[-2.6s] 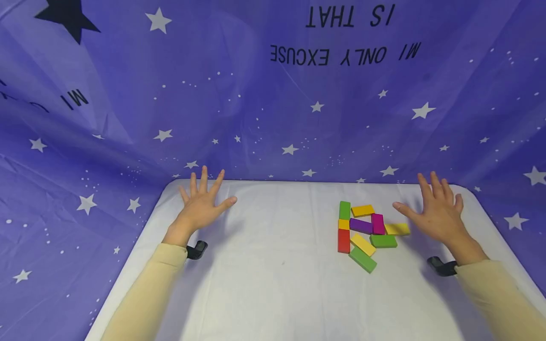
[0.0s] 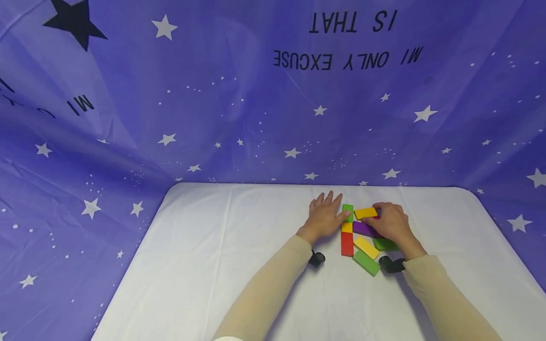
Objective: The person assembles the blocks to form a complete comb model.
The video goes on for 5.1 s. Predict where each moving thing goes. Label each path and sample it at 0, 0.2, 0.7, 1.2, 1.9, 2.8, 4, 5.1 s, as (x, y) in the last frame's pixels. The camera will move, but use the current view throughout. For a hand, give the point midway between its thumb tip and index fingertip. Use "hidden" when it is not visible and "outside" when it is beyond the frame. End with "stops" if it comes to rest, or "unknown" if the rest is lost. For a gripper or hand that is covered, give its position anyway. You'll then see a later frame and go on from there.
green rectangular block: (348, 212) (348, 211) (347, 211) (330, 212) (326, 214) (295, 212) stops
orange-yellow rectangular block: (366, 213) (365, 213) (365, 212) (365, 212) (365, 213) (363, 211) (356, 203) (315, 194)
left hand: (345, 203) (348, 208) (348, 210) (331, 208) (329, 218) (299, 218) (291, 214) (290, 213)
right hand: (369, 214) (369, 215) (365, 212) (366, 211) (366, 214) (365, 214) (358, 205) (316, 195)

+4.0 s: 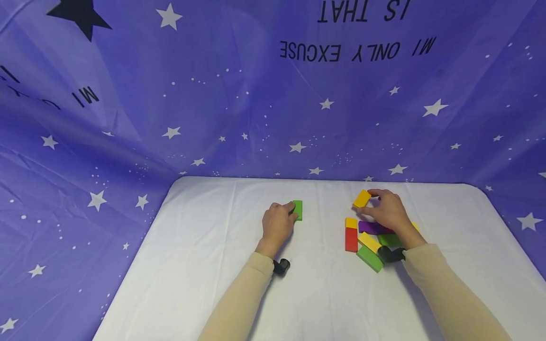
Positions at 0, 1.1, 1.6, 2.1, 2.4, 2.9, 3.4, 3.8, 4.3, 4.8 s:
orange-yellow rectangular block: (362, 199) (320, 190) (310, 189) (303, 189) (300, 189) stops
left hand: (295, 209) (294, 209) (295, 209) (295, 209) (295, 209) (295, 209) (295, 209) (295, 209) (295, 207) (292, 198)
right hand: (363, 202) (321, 190) (311, 190) (303, 190) (300, 190) (300, 192) (299, 192) (299, 192) (300, 191) (323, 195)

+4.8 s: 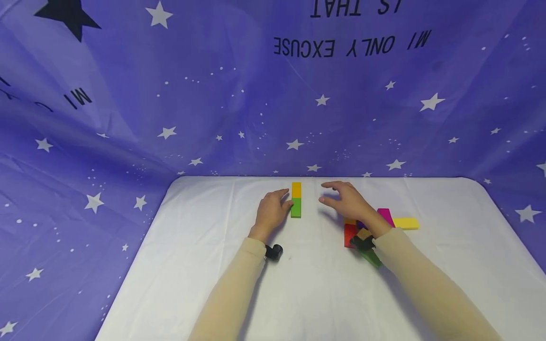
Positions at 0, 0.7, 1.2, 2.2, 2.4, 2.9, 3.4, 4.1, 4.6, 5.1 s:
red rectangular block: (350, 235) (350, 235) (348, 235) (345, 239) (344, 238) (333, 236) (320, 233) (311, 229) (302, 231) (296, 229)
right hand: (321, 192) (348, 232) (348, 235) (345, 240) (342, 239) (331, 238) (316, 234) (307, 231) (298, 232) (293, 232)

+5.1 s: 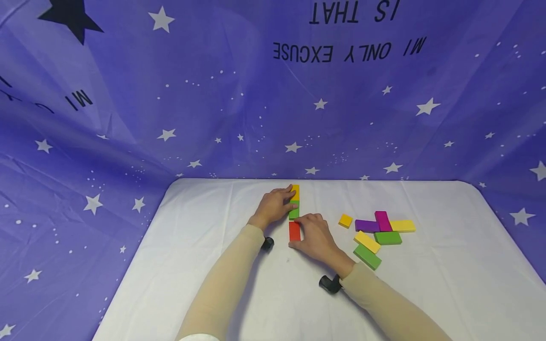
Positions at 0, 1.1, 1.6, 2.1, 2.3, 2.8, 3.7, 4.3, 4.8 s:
right hand: (291, 233) (291, 230) (290, 231) (297, 225) (309, 220) (337, 215) (348, 224) (342, 221) (338, 224)

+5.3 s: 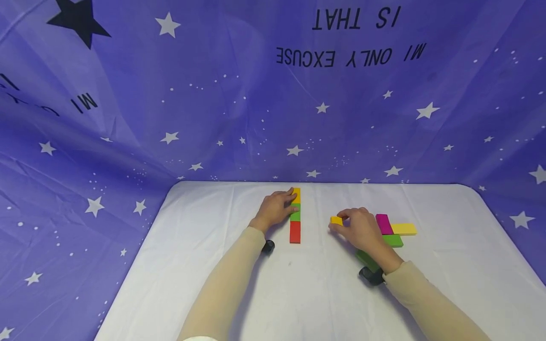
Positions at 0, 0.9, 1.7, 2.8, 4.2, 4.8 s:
small yellow square block: (336, 222) (318, 233) (302, 243) (295, 249) stops
right hand: (334, 223) (315, 234) (300, 246) (294, 254) (297, 248) (336, 236)

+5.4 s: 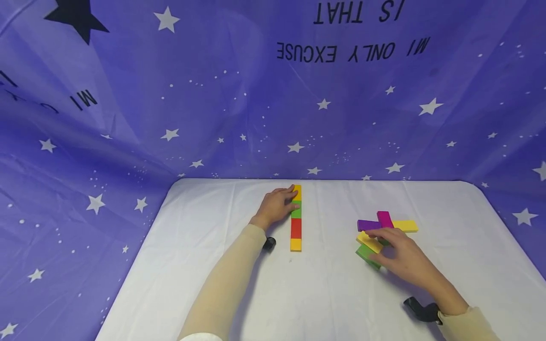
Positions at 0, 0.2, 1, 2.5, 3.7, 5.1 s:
light green rectangular block: (369, 257) (369, 257) (366, 255) (351, 251) (324, 258) (300, 265)
right hand: (367, 247) (371, 251) (368, 262) (348, 252) (320, 258) (296, 268)

